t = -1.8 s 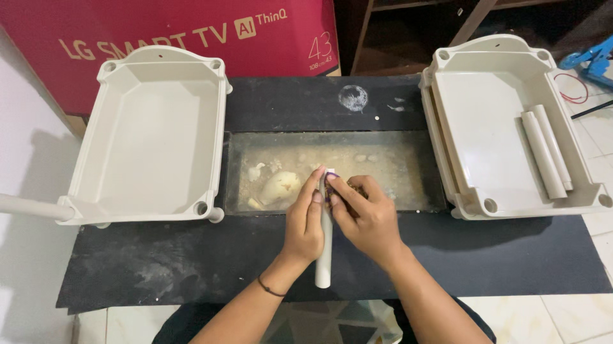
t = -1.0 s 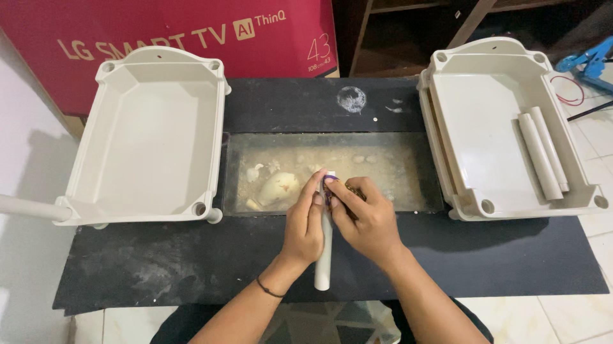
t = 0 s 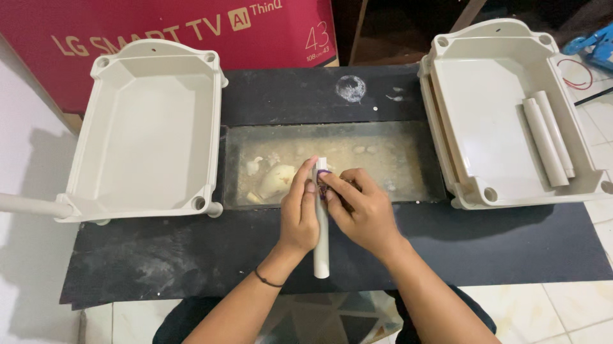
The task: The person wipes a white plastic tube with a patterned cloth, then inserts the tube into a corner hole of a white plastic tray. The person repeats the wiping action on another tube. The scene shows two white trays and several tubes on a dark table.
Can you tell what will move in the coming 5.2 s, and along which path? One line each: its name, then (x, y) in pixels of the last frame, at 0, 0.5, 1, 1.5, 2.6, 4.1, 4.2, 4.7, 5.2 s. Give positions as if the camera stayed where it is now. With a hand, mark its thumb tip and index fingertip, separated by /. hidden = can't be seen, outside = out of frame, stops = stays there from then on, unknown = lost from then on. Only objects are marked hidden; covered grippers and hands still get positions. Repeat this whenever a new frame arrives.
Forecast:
right hand: (329, 192)/(324, 173) (329, 192)/(323, 172) (334, 189)/(326, 170) (334, 192)/(325, 174) (330, 197)/(321, 177) (337, 196)/(323, 177) (338, 198)/(324, 178) (342, 194)/(328, 174) (343, 195)/(327, 174)

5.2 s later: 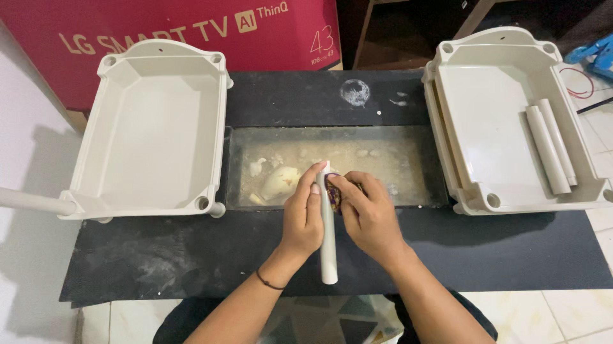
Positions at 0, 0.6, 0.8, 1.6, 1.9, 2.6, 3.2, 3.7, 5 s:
right hand: (346, 198)/(331, 177) (342, 198)/(331, 176) (341, 199)/(329, 178) (342, 197)/(331, 175) (344, 199)/(330, 176) (340, 196)/(329, 173) (340, 195)/(329, 174) (338, 201)/(327, 182) (326, 209)/(327, 179)

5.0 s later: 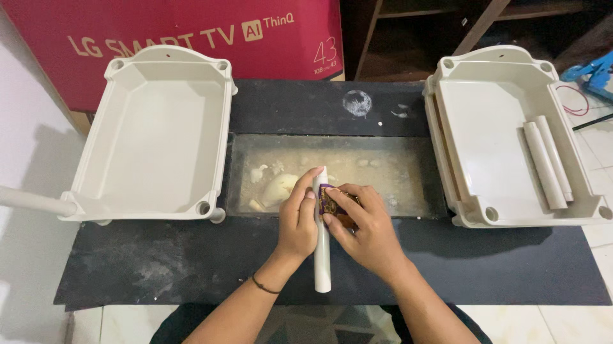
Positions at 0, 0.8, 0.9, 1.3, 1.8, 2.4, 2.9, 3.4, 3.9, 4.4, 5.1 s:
purple and gold patterned cloth: (335, 205) (340, 205) (341, 205) (342, 204) (342, 207) (345, 208) (340, 210) (339, 206) (336, 211) (332, 214) (334, 222)
right hand: (328, 219)/(329, 190) (331, 214)/(335, 188) (332, 213)/(335, 187) (335, 211)/(333, 185) (334, 213)/(331, 192) (336, 212)/(333, 192) (332, 218)/(329, 197) (332, 212)/(330, 191) (327, 214)/(326, 194) (324, 217)/(323, 196) (331, 219)/(324, 202)

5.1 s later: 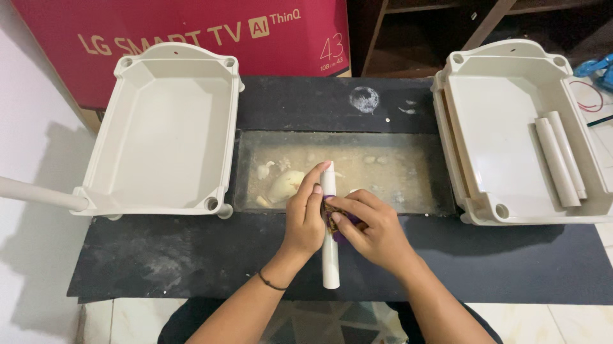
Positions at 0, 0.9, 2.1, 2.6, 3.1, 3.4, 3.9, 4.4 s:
purple and gold patterned cloth: (340, 219) (344, 210) (346, 204) (341, 207) (342, 201) (339, 205) (332, 217) (337, 210)
right hand: (337, 216)/(330, 199) (338, 211)/(335, 190) (346, 199)/(346, 180) (340, 204)/(333, 187) (348, 204)/(333, 182) (345, 210)/(328, 185) (339, 220)/(319, 196) (345, 210)/(333, 191)

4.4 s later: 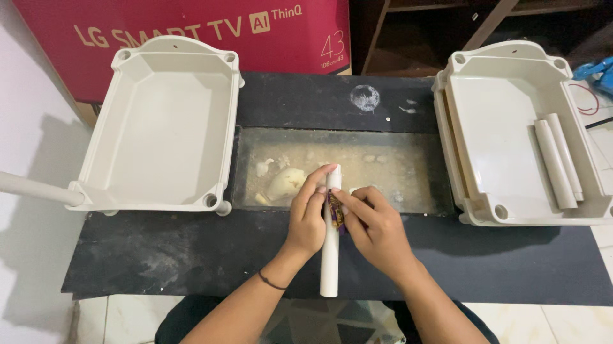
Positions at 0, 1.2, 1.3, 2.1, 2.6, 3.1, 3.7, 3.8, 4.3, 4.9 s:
white plastic tube: (331, 230) (330, 228) (330, 230) (332, 227) (330, 220) (328, 205) (328, 199) (331, 198) (328, 200) (324, 198)
purple and gold patterned cloth: (340, 210) (341, 219) (340, 222) (348, 218) (345, 221) (342, 212) (345, 216) (346, 207) (344, 223) (343, 221)
left hand: (319, 190)/(334, 166) (315, 192)/(333, 169) (316, 192)/(334, 169) (319, 187)/(334, 165) (319, 180)/(333, 159) (321, 172)/(332, 147) (321, 166)/(329, 142) (323, 168)/(330, 143) (320, 167)/(329, 145) (315, 163)/(322, 142)
right hand: (348, 210)/(336, 191) (346, 217)/(336, 203) (346, 220)/(337, 205) (346, 214)/(341, 200) (341, 217)/(339, 203) (345, 211)/(336, 194) (341, 209)/(335, 197) (344, 202)/(341, 191) (333, 218)/(334, 205) (333, 216)/(332, 201)

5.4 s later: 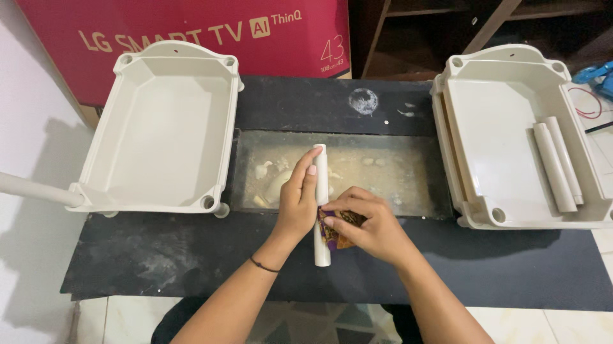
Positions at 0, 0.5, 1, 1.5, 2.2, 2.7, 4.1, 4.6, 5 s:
white plastic tube: (321, 205) (317, 198) (314, 202) (311, 197) (308, 193) (306, 193) (315, 196) (324, 212) (338, 230)
purple and gold patterned cloth: (338, 227) (335, 224) (333, 237) (326, 245) (323, 241) (320, 251) (327, 236) (337, 231) (353, 205)
left hand: (312, 168)/(322, 148) (307, 171)/(317, 146) (304, 170)/(314, 144) (297, 164)/(306, 138) (292, 164)/(300, 137) (290, 161)/(296, 134) (303, 163)/(311, 135) (315, 178)/(328, 152) (329, 191)/(343, 168)
right hand: (329, 222)/(325, 208) (326, 220)/(322, 206) (323, 232)/(317, 216) (319, 239)/(309, 224) (320, 234)/(314, 222) (318, 243)/(309, 231) (324, 230)/(319, 216) (335, 222)/(330, 210) (352, 198)/(351, 185)

